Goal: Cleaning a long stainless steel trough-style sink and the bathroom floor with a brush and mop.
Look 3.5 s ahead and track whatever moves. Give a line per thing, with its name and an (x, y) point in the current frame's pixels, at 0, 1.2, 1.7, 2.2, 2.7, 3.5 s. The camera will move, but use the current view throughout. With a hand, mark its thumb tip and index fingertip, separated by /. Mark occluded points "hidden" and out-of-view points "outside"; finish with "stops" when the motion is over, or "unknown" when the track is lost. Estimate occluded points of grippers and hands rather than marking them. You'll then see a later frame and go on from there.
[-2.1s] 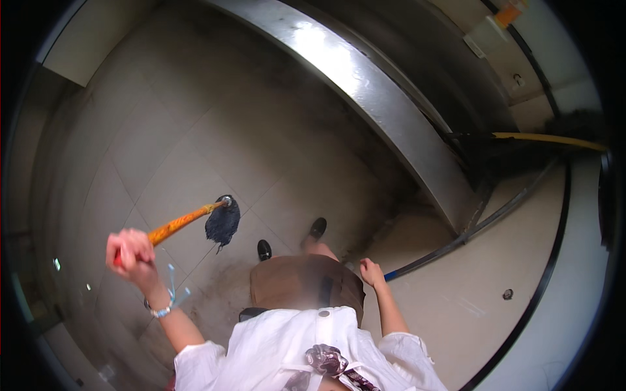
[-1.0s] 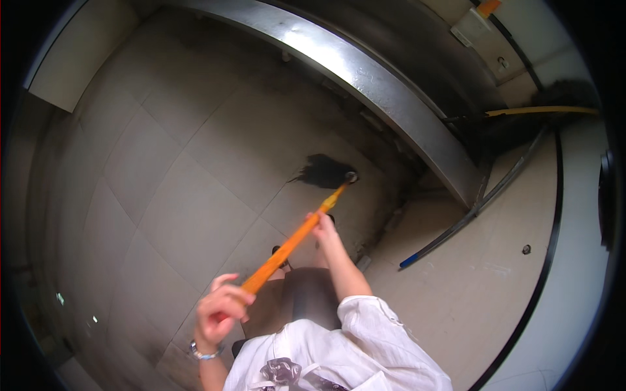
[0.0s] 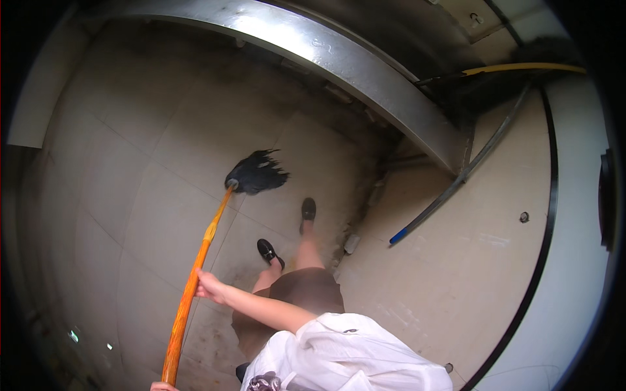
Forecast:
orange-handled mop: (206, 242) (317, 186) (270, 226) (263, 262) (206, 241) (270, 232)
pink long-handled scrub brush: hidden hidden hidden (386, 171) (395, 170) (371, 188)
left hand: outside (276, 273)/(284, 261) (229, 374)/(228, 371) (265, 290)/(266, 290) (264, 256)/(264, 257) (264, 258)/(265, 259)
right hand: (197, 265)/(190, 276) (310, 190)/(312, 195) (269, 270)/(268, 268) (383, 200)/(383, 199) (395, 176)/(393, 173) (378, 192)/(380, 191)

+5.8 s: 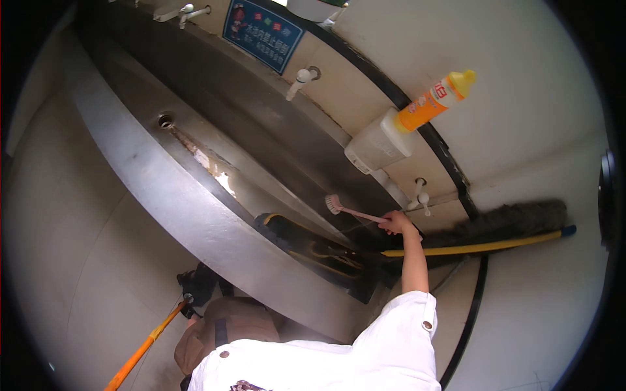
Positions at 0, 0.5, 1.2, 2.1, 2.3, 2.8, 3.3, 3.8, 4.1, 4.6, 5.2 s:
orange-handled mop: hidden hidden (145, 338) (107, 339) (101, 338) (104, 345) (105, 336) (166, 300) (126, 235) (99, 241) (40, 191)
pink long-handled scrub brush: (366, 216) (357, 208) (392, 214) (412, 190) (399, 179) (301, 161) (263, 142) (209, 109) (185, 90) (162, 86) (101, 88)
white plastic tap handle: (423, 198) (423, 198) (423, 198) (436, 182) (424, 179) hidden hidden hidden hidden hidden hidden
right hand: (380, 225)/(382, 222) (373, 217)/(371, 214) (414, 231)/(423, 213) (423, 195)/(430, 193) (417, 189)/(422, 189) (324, 185)/(332, 183) (292, 142)/(296, 139) (222, 94)/(227, 91) (194, 86)/(198, 86) (166, 84)/(169, 85) (104, 85)/(108, 85)

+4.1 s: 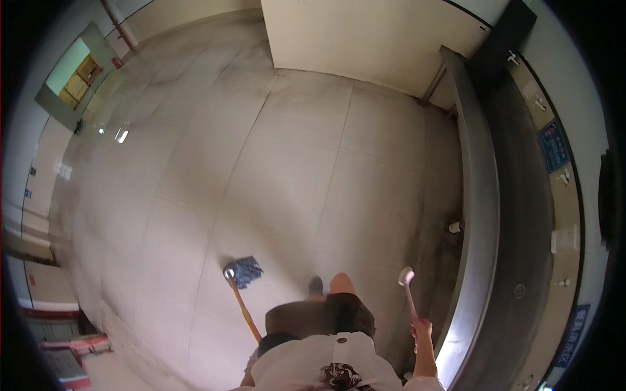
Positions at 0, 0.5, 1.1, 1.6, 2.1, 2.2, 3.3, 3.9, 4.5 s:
orange-handled mop: (245, 313) (222, 291) (207, 176) (274, 62) (288, 62) (279, 67) (186, 121) (191, 113) (193, 111)
pink long-handled scrub brush: (411, 303) (414, 260) (383, 145) (382, 109) (365, 120) (360, 126) (313, 97) (277, 108) (277, 104)
left hand: (258, 348)/(260, 350) (223, 299)/(224, 302) (198, 191)/(197, 190) (269, 77)/(264, 78) (279, 77)/(276, 78) (264, 82)/(260, 84) (170, 117)/(176, 119) (176, 104)/(180, 103) (183, 102)/(182, 104)
right hand: (414, 318)/(415, 322) (416, 272)/(415, 276) (388, 157)/(391, 163) (385, 118)/(387, 123) (363, 129)/(368, 134) (354, 131)/(358, 136) (310, 106)/(311, 99) (284, 115)/(282, 108) (287, 109)/(282, 102)

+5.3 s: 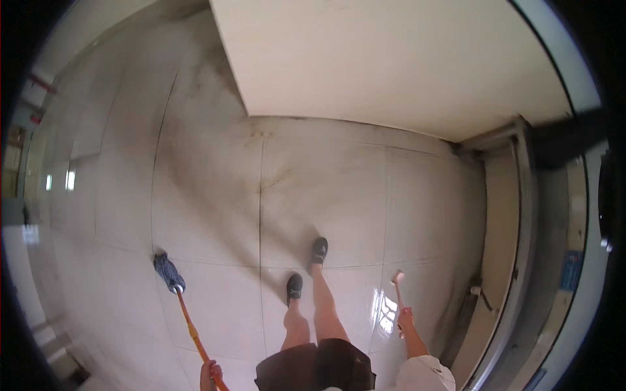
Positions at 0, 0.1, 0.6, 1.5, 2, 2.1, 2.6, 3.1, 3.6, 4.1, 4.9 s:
orange-handled mop: (192, 329) (193, 329) (266, 290) (492, 262) (486, 304) (482, 315) (457, 346) (443, 370) outside outside outside
pink long-handled scrub brush: (400, 298) (408, 319) outside (394, 360) (397, 365) (397, 375) outside outside outside outside outside
left hand: (208, 362)/(209, 366) (209, 352)/(208, 357) (284, 254)/(282, 260) (504, 264)/(503, 263) (490, 311)/(490, 308) (486, 321)/(486, 318) (458, 345)/(460, 342) (442, 370)/(442, 371) outside outside outside
right hand: (399, 308)/(400, 309) (409, 331)/(407, 334) outside (388, 356)/(386, 353) (389, 357)/(385, 359) (390, 369)/(389, 369) outside outside outside outside outside

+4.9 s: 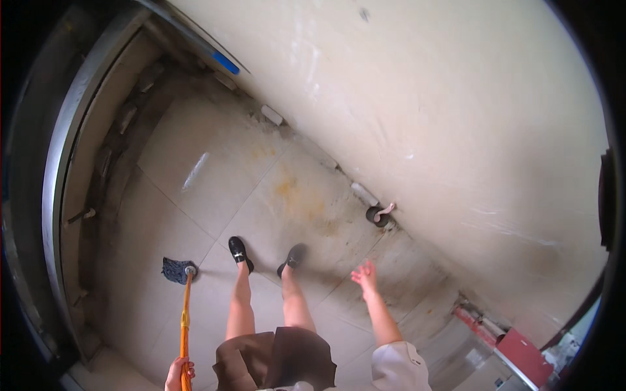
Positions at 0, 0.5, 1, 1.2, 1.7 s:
orange-handled mop: (185, 321) (161, 332) (139, 294) (128, 285) (133, 269)
left hand: (185, 359)/(187, 358) (168, 348)/(168, 342) (142, 295)/(145, 292) (127, 275)/(132, 274) (138, 273)/(144, 274)
right hand: (360, 266)/(367, 261) (304, 226)/(303, 225) (63, 60)/(67, 67) unknown

